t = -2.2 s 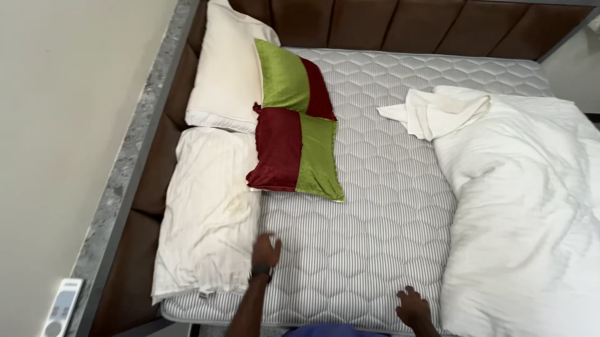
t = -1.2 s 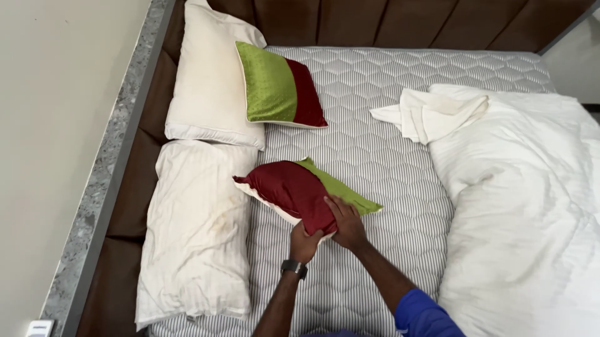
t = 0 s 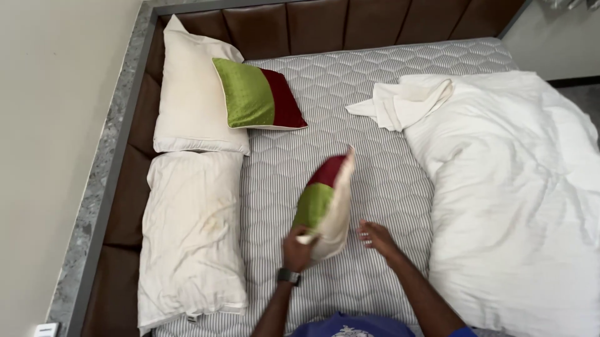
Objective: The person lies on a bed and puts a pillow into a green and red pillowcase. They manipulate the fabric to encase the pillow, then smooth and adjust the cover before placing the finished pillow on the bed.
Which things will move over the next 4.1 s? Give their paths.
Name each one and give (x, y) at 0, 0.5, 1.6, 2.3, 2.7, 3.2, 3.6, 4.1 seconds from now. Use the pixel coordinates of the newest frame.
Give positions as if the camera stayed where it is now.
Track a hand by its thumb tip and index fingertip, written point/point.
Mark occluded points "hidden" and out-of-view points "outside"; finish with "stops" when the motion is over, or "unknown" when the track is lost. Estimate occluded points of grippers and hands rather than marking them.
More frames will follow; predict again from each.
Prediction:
green and red cushion cover: (326, 206) (335, 226) (347, 256) (359, 284) (370, 277) (355, 254) (337, 218) (334, 206)
left hand: (321, 236)/(310, 230) (338, 237)/(329, 227) (328, 229)/(327, 228) (342, 279)/(352, 235) (370, 277)/(357, 253) (344, 236)/(330, 228) (339, 220)/(321, 216) (344, 233)/(350, 224)
right hand: (364, 223)/(362, 224) (351, 237)/(360, 239) (329, 242)/(346, 211) (366, 273)/(352, 254) (375, 252)/(362, 247) (368, 220)/(365, 206) (349, 215)/(366, 192) (362, 226)/(362, 188)

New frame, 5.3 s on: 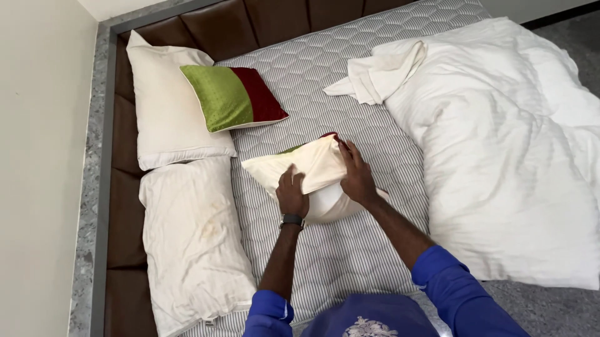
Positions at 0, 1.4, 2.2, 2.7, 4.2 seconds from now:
green and red cushion cover: (311, 170) (329, 190) (322, 233) (314, 204) (322, 211)
small white inner pillow: (324, 199) (325, 219) (320, 233) (323, 235) (339, 235)
left hand: (301, 188)/(303, 177) (296, 213)/(299, 199) (305, 234)/(281, 218) (313, 216)/(303, 183) (330, 210)/(317, 182)
right hand: (346, 176)/(340, 146) (345, 192)/(336, 184) (339, 203)/(331, 184) (315, 212)/(313, 189) (335, 211)/(329, 184)

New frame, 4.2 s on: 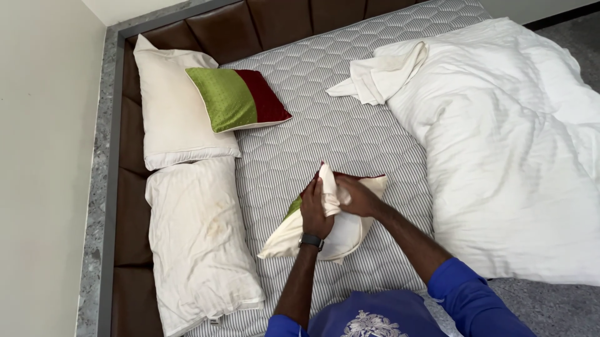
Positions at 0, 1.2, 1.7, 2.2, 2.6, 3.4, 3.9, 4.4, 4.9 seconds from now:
green and red cushion cover: (326, 208) (328, 233) (332, 213) (340, 187) (344, 184) (354, 169) (350, 171) (322, 172) (317, 161)
small white inner pillow: (343, 231) (348, 245) (341, 238) (342, 220) (341, 221) (341, 199) (335, 199) (338, 193) (331, 185)
left hand: (334, 207)/(321, 178) (344, 221)/(332, 204) (310, 204)/(304, 207) (318, 194)/(311, 198) (317, 193)/(308, 189) (325, 180)/(320, 187) (313, 180)/(304, 177) (296, 171)/(278, 165) (298, 186)/(275, 159)
right hand: (339, 207)/(332, 181) (357, 214)/(351, 210) (324, 232)/(321, 199) (330, 211)/(330, 195) (331, 212)/(337, 204) (347, 192)/(340, 179) (340, 194)/(344, 191) (339, 181)/(353, 173) (337, 191)/(345, 181)

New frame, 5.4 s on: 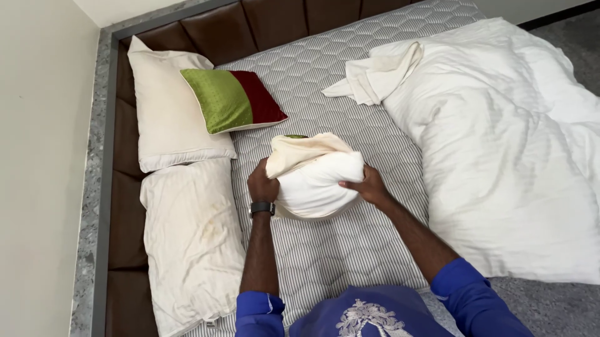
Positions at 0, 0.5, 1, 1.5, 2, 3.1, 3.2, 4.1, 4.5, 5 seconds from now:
green and red cushion cover: (309, 152) (321, 171) (325, 172) (329, 177) (325, 181) (325, 184) (330, 177) (327, 195) (338, 198) (342, 197)
small white inner pillow: (319, 185) (333, 201) (340, 201) (341, 203) (335, 205) (336, 207) (338, 203) (367, 185) (375, 176) (373, 167)
left hand: (270, 173)/(274, 159) (293, 192)/(296, 165) (306, 189)/(311, 172) (305, 195)/(309, 190) (297, 193)/(298, 192) (286, 183)/(292, 185) (305, 180)/(301, 182) (290, 195)/(298, 201) (308, 184)/(306, 201) (330, 186)/(330, 205)
right hand: (339, 186)/(349, 173) (324, 204)/(322, 193) (324, 217)/(325, 184) (327, 219)/(324, 190) (322, 203)/(326, 202) (334, 218)/(330, 182) (331, 227)/(325, 185) (366, 184)/(375, 164) (369, 191)/(361, 181) (346, 175)/(366, 168)

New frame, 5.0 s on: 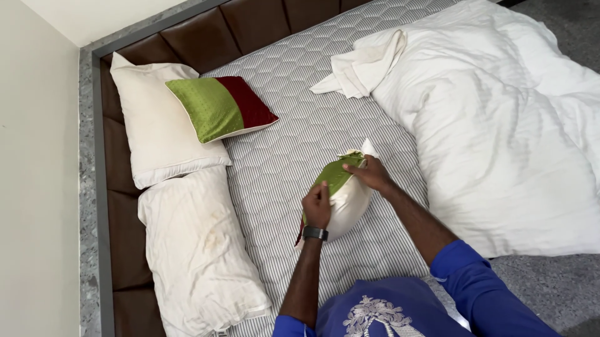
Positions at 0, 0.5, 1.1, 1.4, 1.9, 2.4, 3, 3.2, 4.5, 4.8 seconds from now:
green and red cushion cover: (337, 192) (345, 191) (343, 198) (344, 201) (351, 201) (344, 190) (324, 189) (326, 188) (352, 207) (361, 210)
small white inner pillow: (366, 159) (371, 157) (372, 160) (375, 161) (369, 157) (335, 155) (340, 154) (348, 174) (413, 209) (398, 175)
left hand: (324, 183)/(326, 201) (359, 219)/(346, 184) (362, 230)/(357, 198) (368, 234)/(367, 201) (368, 233)/(381, 206) (279, 169)/(298, 171) (314, 178)/(309, 169) (320, 183)/(317, 178) (318, 158)/(304, 157) (357, 178)/(354, 174)
right hand: (340, 169)/(359, 161) (356, 176)/(371, 162) (367, 183)/(372, 170) (359, 183)/(379, 178) (374, 186)/(377, 175) (374, 183)/(376, 171) (346, 172)/(363, 136) (333, 181)/(337, 145) (414, 190)/(408, 182) (409, 154)/(414, 133)

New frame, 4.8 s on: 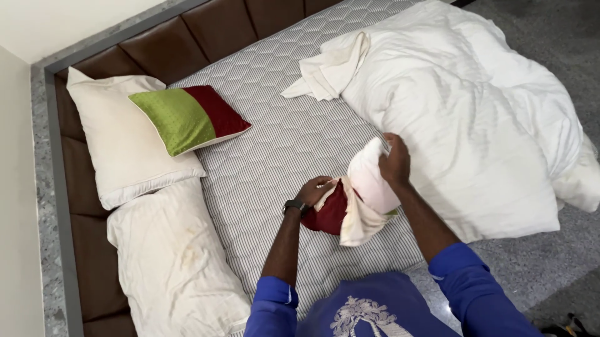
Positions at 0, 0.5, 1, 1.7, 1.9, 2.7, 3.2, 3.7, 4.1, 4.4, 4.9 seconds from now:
green and red cushion cover: (342, 213) (340, 205) (347, 208) (343, 222) (331, 207) (327, 212) (317, 214) (319, 209) (322, 207) (308, 196) (318, 212)
small white inner pillow: (373, 176) (377, 162) (375, 162) (315, 176) (307, 160) (301, 169) (297, 165) (309, 156) (317, 152) (295, 146) (309, 154)
left hand: (335, 182)/(332, 179) (324, 208)/(320, 186) (322, 199)/(327, 192) (335, 232)/(314, 198) (329, 224)/(306, 187) (315, 200)/(303, 203) (297, 199)/(292, 199) (312, 201)/(305, 196) (317, 212)/(304, 194) (298, 204)/(294, 197) (300, 190)/(296, 192)
right hand: (382, 155)/(385, 135) (331, 179)/(348, 169) (330, 189)/(352, 170) (334, 208)/(320, 195) (333, 195)/(315, 178) (320, 194)/(318, 184) (323, 207)/(307, 189) (322, 190)/(324, 184) (323, 189)/(323, 184) (323, 205)/(313, 185) (316, 183)/(313, 181)

